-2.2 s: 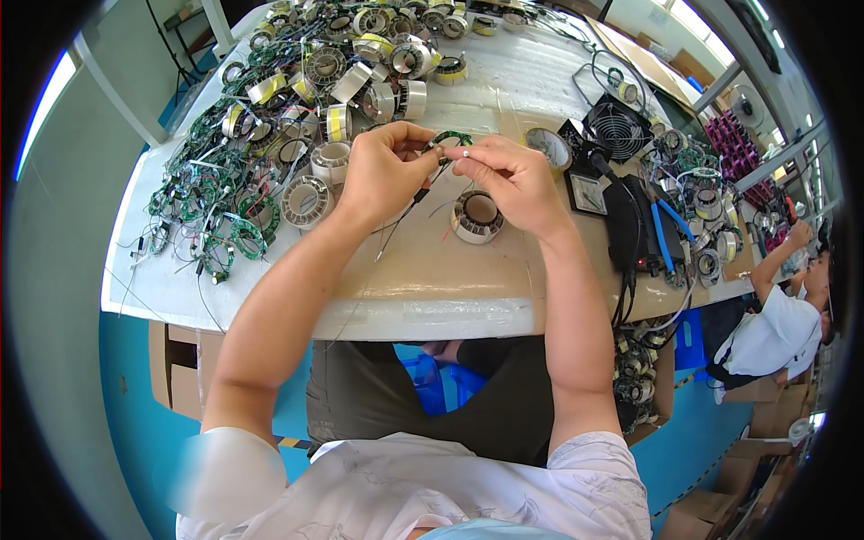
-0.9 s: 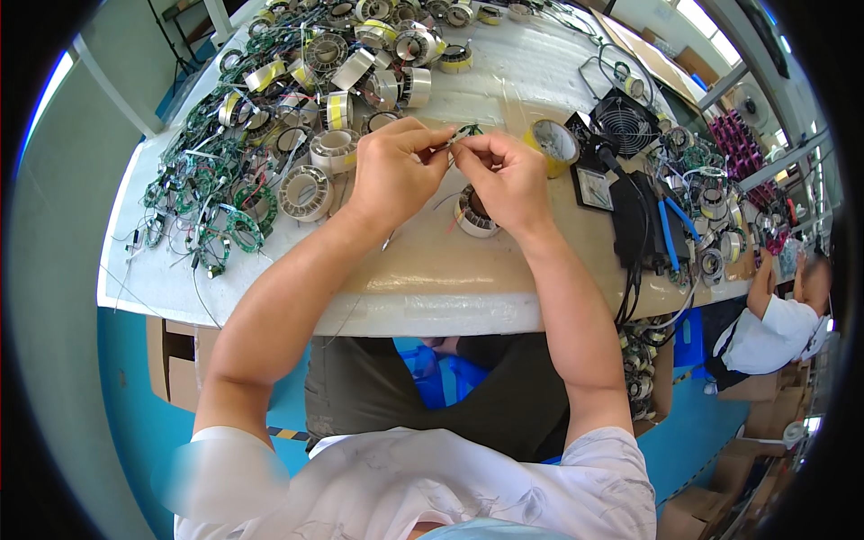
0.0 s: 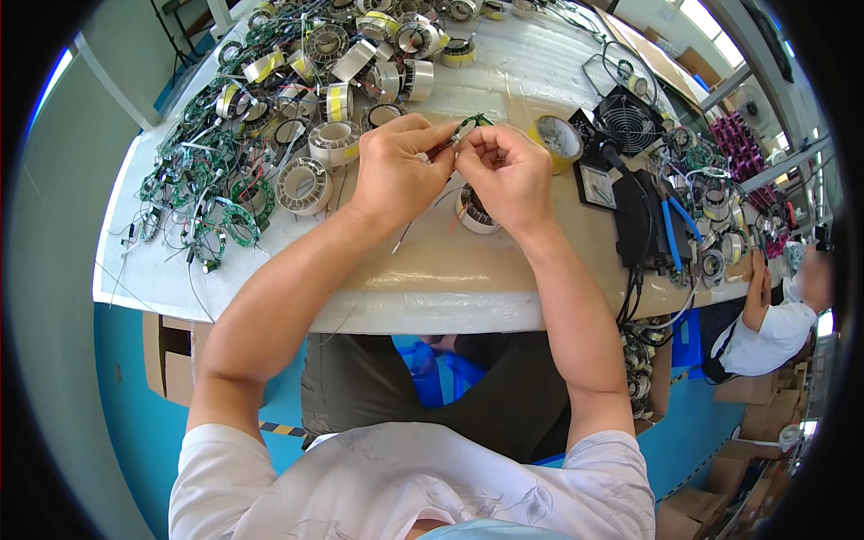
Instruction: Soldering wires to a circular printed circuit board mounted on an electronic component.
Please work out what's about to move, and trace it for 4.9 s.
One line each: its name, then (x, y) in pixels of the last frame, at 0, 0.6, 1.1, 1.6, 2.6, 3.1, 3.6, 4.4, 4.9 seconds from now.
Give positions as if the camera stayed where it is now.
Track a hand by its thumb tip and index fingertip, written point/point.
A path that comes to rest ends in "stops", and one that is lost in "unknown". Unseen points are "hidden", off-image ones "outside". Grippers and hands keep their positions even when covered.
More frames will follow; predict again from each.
green ring circuit board with wires: (470, 126) (470, 127) (447, 126) (460, 102) (457, 101) (467, 118) (472, 123) (468, 121) (474, 125)
round motor stator with yellow tape: (478, 211) (478, 211) (477, 207) (499, 182) (469, 176) (458, 190) stops
left hand: (453, 146)/(458, 124) (449, 142)/(457, 122) (443, 144)/(437, 125) (445, 120)/(441, 104) (437, 112)/(443, 96) (443, 126)/(452, 110) (445, 130)/(458, 116) (453, 127)/(454, 123) (452, 127)/(454, 123)
right hand: (463, 151)/(468, 146) (465, 147)/(468, 141) (463, 214)/(471, 183) (494, 167)/(487, 166) (495, 124)/(474, 128) (465, 143)/(455, 133) (466, 142)/(458, 140) (470, 142)/(464, 134) (474, 132)/(475, 117)

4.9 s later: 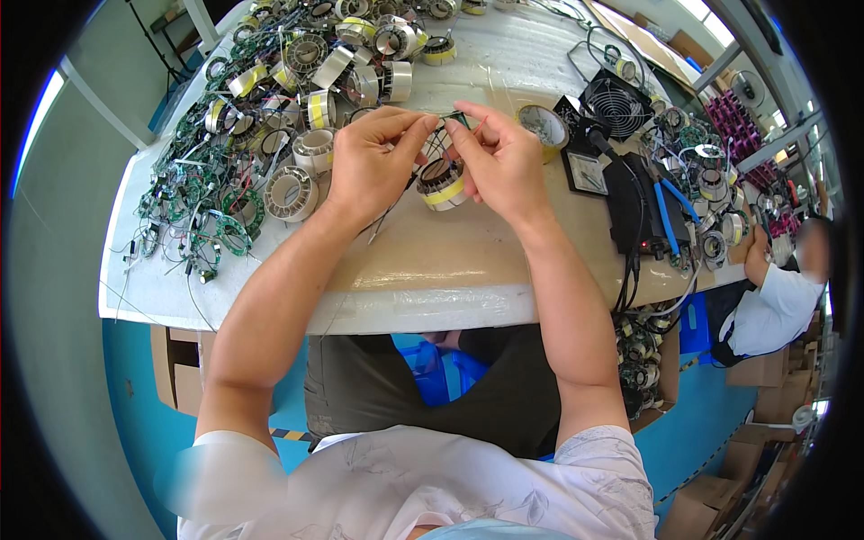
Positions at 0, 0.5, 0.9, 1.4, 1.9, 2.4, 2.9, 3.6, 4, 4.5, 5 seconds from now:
green ring circuit board with wires: (452, 120) (450, 124) (452, 128) (430, 119) (430, 120) (435, 122) (446, 103) (459, 145) stops
left hand: (429, 124)/(433, 120) (431, 128)/(434, 120) (431, 130)/(434, 124) (413, 107)/(417, 116) (418, 111)/(420, 116) (422, 117)/(424, 116) (432, 124)/(434, 113) (449, 166)/(466, 151) (447, 164)/(457, 135) (422, 133)/(410, 131) (422, 150)/(416, 149)
right hand: (452, 128)/(453, 112) (454, 131)/(454, 119) (451, 138)/(455, 120) (451, 122)/(458, 119) (450, 123)/(457, 125) (452, 127)/(458, 133) (460, 123)/(462, 123) (480, 135)/(473, 131) (475, 135)/(469, 123) stops

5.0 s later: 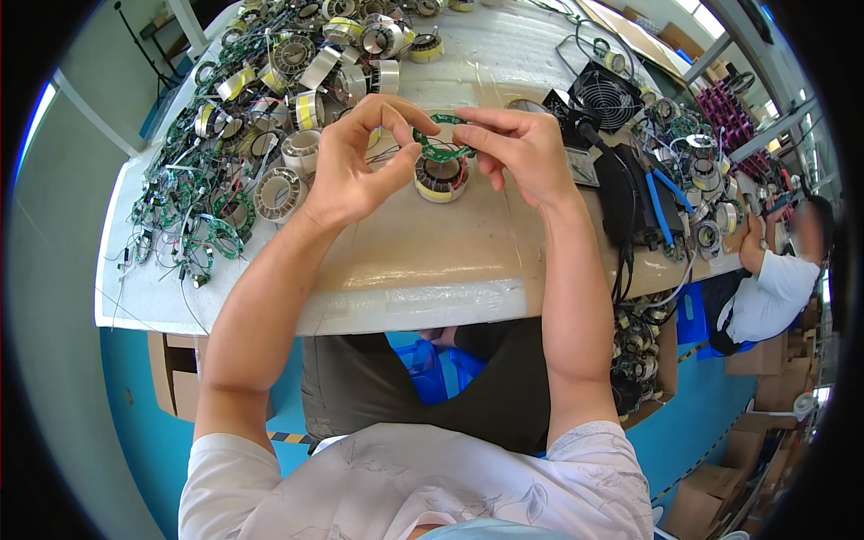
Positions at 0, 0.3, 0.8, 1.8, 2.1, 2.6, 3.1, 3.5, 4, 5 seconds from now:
black soldering iron: (591, 135) (591, 135) (591, 135) (624, 192) (541, 217) (541, 219) (536, 220) (537, 221) (544, 218) (492, 145)
right hand: (463, 131)/(458, 118) (462, 130)/(457, 117) (473, 125)/(466, 116) (619, 185)/(625, 182) (528, 211)/(538, 193) (552, 218)/(548, 207) (545, 217)/(543, 208) (546, 215)/(543, 208) (555, 213)/(544, 204) (474, 162)/(469, 136)

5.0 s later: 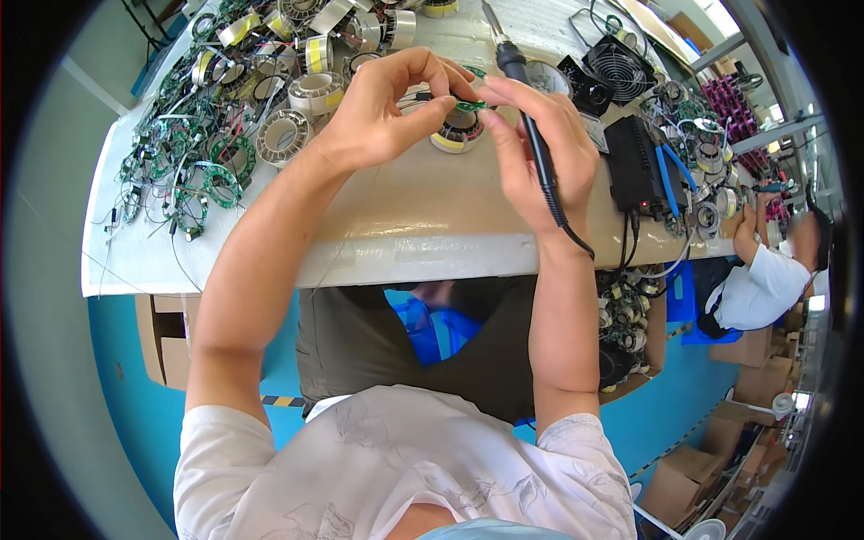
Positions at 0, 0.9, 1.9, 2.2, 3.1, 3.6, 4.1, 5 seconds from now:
black soldering iron: (522, 97) (569, 168) (547, 166) (546, 165) (560, 171) (563, 174) (567, 173) (577, 170)
right hand: (498, 113)/(500, 86) (599, 176)/(585, 147) (572, 170)/(567, 150) (573, 169)/(567, 150) (585, 176)/(578, 156) (588, 178)/(576, 157) (587, 177)/(579, 156) (603, 179)/(583, 152)

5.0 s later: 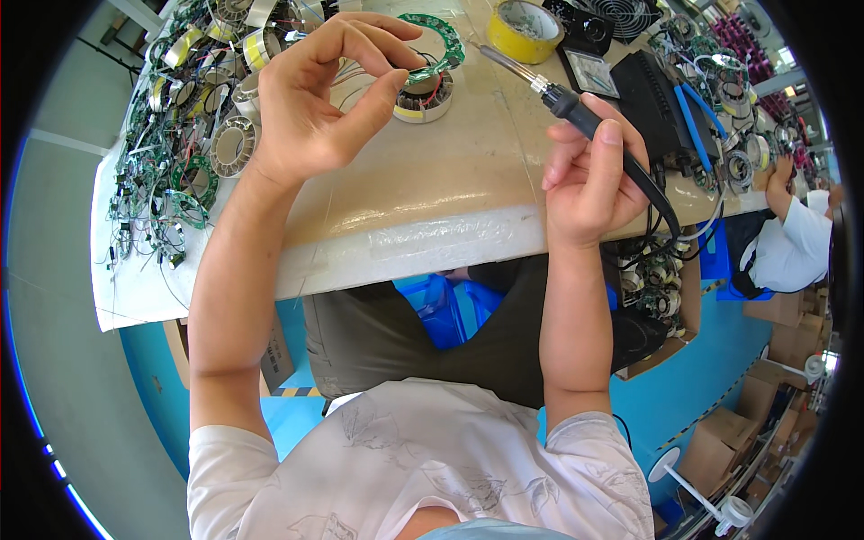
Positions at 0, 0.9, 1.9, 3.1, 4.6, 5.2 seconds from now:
green ring circuit board with wires: (428, 46) (423, 47) (422, 24) hidden hidden hidden
black soldering iron: (585, 119) (647, 70) (604, 48) stops
left hand: (386, 77)/(385, 78) (393, 64)/(379, 66) (366, 48)/(360, 48) (409, 70)/(426, 59) (170, 69)/(168, 61) (129, 157)/(125, 169)
right hand: (613, 127)/(582, 95) (644, 53)/(635, 58) (427, 54)/(439, 47) outside (426, 22)/(431, 31) (391, 113)/(435, 63)

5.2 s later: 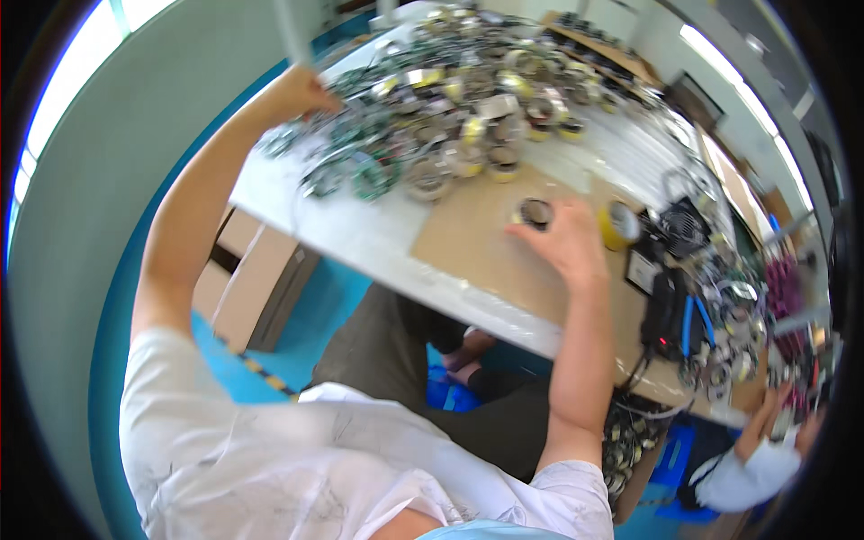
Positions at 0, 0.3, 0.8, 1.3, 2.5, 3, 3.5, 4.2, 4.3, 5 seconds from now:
round motor stator with yellow tape: (533, 217) (534, 216) (533, 221) (546, 230) (537, 232) (537, 232) (537, 232) (537, 232) (537, 232) hidden
green ring circuit board with wires: hidden hidden hidden (482, 131) (520, 158) (541, 168) (536, 173) (545, 177) (546, 177) hidden
left hand: (327, 108)/(314, 111) (310, 48)/(307, 64) (279, 12)/(276, 14) (502, 114)/(484, 127) (497, 148)/(504, 145) (529, 168)/(527, 157) (523, 174)/(531, 158) (523, 180)/(540, 165) (522, 179)/(540, 165) (496, 158)/(510, 141)
right hand: (511, 228)/(550, 213) (521, 223)/(549, 204) (525, 232)/(544, 205) (541, 252)/(544, 208) (522, 172)/(529, 163) (588, 188)/(592, 179) (542, 206)/(548, 193) (541, 186)/(536, 186) (542, 186)/(536, 186) (509, 170)/(507, 175)

